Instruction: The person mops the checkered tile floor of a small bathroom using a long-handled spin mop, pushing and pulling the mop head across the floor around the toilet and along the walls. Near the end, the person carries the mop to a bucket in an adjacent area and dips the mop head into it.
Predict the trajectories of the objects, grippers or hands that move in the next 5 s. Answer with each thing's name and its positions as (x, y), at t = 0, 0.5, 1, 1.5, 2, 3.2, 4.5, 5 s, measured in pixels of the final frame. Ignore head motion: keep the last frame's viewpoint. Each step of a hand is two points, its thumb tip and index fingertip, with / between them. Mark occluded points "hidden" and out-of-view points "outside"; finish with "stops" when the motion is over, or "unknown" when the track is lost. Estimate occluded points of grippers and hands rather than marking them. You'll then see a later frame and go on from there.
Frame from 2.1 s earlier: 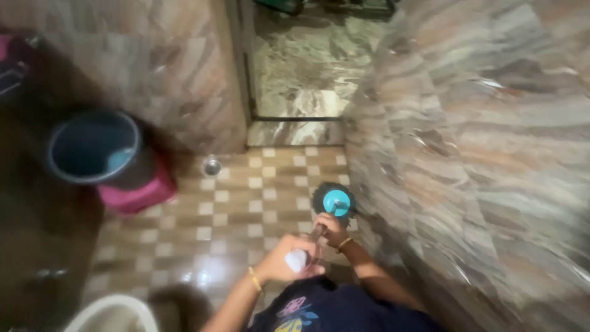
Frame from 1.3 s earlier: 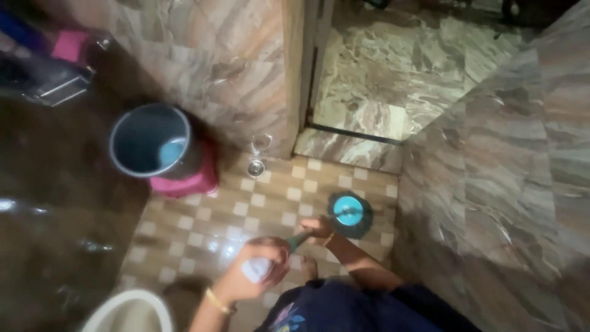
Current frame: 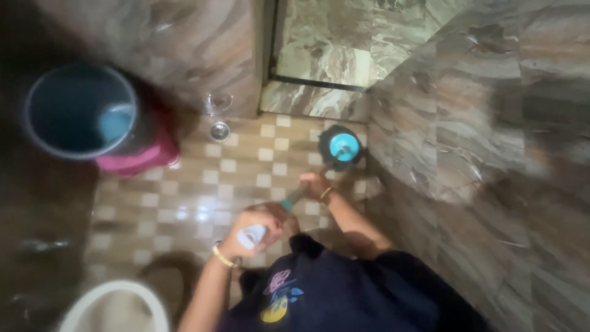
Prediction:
spin mop with turquoise head and steel handle: (299, 193) (226, 237) (132, 278) (193, 261) (302, 211) (178, 216) (284, 220) (291, 222)
left hand: (277, 237)/(273, 234) (165, 308)/(156, 315) outside outside (283, 249)/(276, 250) (185, 290)/(175, 287) (267, 282)/(264, 273) (271, 280)/(263, 280)
right hand: (301, 180)/(303, 180) (245, 217)/(248, 215) (154, 247)/(155, 244) (212, 240)/(212, 236) (303, 202)/(304, 202) (187, 197)/(187, 196) (284, 213)/(286, 208) (293, 206)/(301, 206)

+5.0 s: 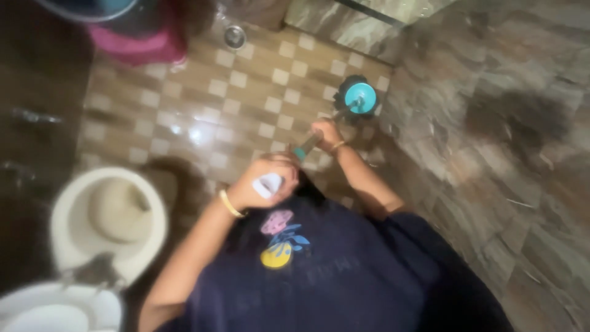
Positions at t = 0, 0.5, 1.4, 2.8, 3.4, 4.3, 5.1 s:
spin mop with turquoise head and steel handle: (310, 143) (167, 212) (145, 215) (258, 131) (81, 197) (207, 164) (294, 143)
left hand: (293, 188)/(286, 186) (144, 307)/(132, 315) (137, 302)/(118, 304) (233, 176)/(225, 176) (37, 270)/(23, 293) (178, 212)/(173, 221) (297, 194)/(292, 198)
right hand: (308, 132)/(315, 134) (179, 184)/(186, 181) (162, 192)/(160, 195) (264, 119)/(269, 119) (100, 170)/(109, 167) (227, 150)/(222, 145) (293, 126)/(293, 121)

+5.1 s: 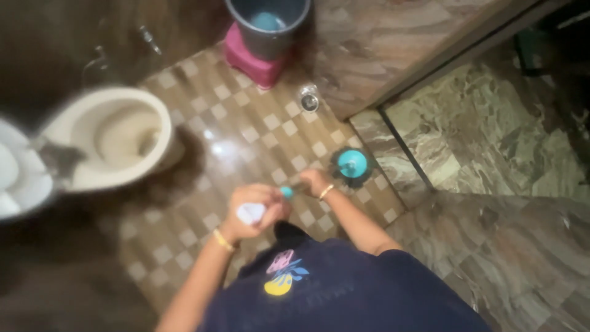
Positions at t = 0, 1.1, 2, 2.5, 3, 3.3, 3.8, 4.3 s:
spin mop with turquoise head and steel handle: (297, 188) outside (211, 174) (228, 156) (277, 182) (310, 177) (307, 186) (229, 278)
left hand: (278, 206)/(272, 206) outside (238, 219)/(230, 223) (251, 189)/(243, 189) (289, 222)/(277, 217) (312, 213)/(304, 213) (315, 224)/(304, 226) outside
right hand: (301, 186)/(304, 182) (162, 316)/(153, 313) (211, 164)/(209, 161) (223, 150)/(223, 151) (267, 181)/(278, 178) (297, 176)/(308, 174) (302, 185)/(306, 179) (242, 252)/(232, 250)

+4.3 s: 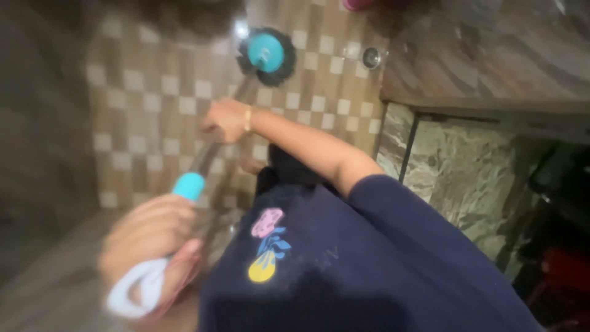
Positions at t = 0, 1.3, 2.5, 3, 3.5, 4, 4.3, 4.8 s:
spin mop with turquoise head and steel handle: (205, 155) (224, 185) (342, 164) (264, 184) (264, 264) (311, 253) (334, 194) (340, 13)
left hand: (205, 242)/(189, 241) (252, 271)/(229, 277) (375, 239)/(372, 240) (320, 259)/(320, 263) (335, 320)/(334, 331) (391, 309)/(392, 324) (432, 247)/(435, 264) (421, 56)/(414, 54)
right hand: (220, 140)/(211, 131) (225, 164)/(220, 160) (315, 141)/(322, 136) (239, 152)/(238, 148) (241, 236)/(227, 239) (288, 233)/(284, 233) (296, 183)/(295, 178) (306, 20)/(307, 15)

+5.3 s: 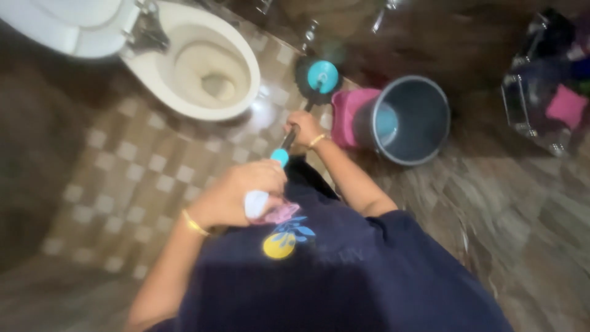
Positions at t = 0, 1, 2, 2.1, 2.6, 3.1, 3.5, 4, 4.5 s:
spin mop with turquoise head and steel handle: (289, 140) outside outside outside outside outside outside (270, 57) (230, 150)
left hand: (279, 203)/(278, 193) outside outside outside outside (300, 10)/outside (335, 26)/outside (282, 108)/(277, 75) (208, 230)/(193, 215)
right hand: (285, 128)/(292, 127) (210, 7)/(220, 15) (235, 0)/(243, 20) (243, 2)/(241, 21) outside (219, 13)/(228, 20) (248, 26)/(256, 24) (259, 76)/(268, 78) (237, 147)/(239, 139)

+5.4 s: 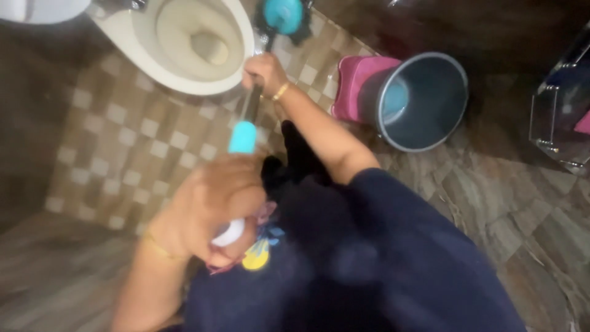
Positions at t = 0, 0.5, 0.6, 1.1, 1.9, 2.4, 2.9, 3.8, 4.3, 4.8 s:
spin mop with turquoise head and steel handle: (251, 105) (250, 97) (260, 115) (257, 155) (236, 270) (282, 268) (237, 268) (97, 331) outside (217, 274)
left hand: (247, 223)/(245, 212) (260, 211)/(256, 194) (251, 211)/(251, 203) (222, 260)/(223, 253) outside outside outside outside outside outside
right hand: (244, 76)/(251, 76) (246, 78)/(248, 78) (254, 94)/(259, 93) (263, 131)/(268, 127) (229, 242)/(224, 237) (284, 224)/(282, 224) (250, 221)/(254, 219) (114, 277)/(101, 279) outside (231, 235)/(223, 230)

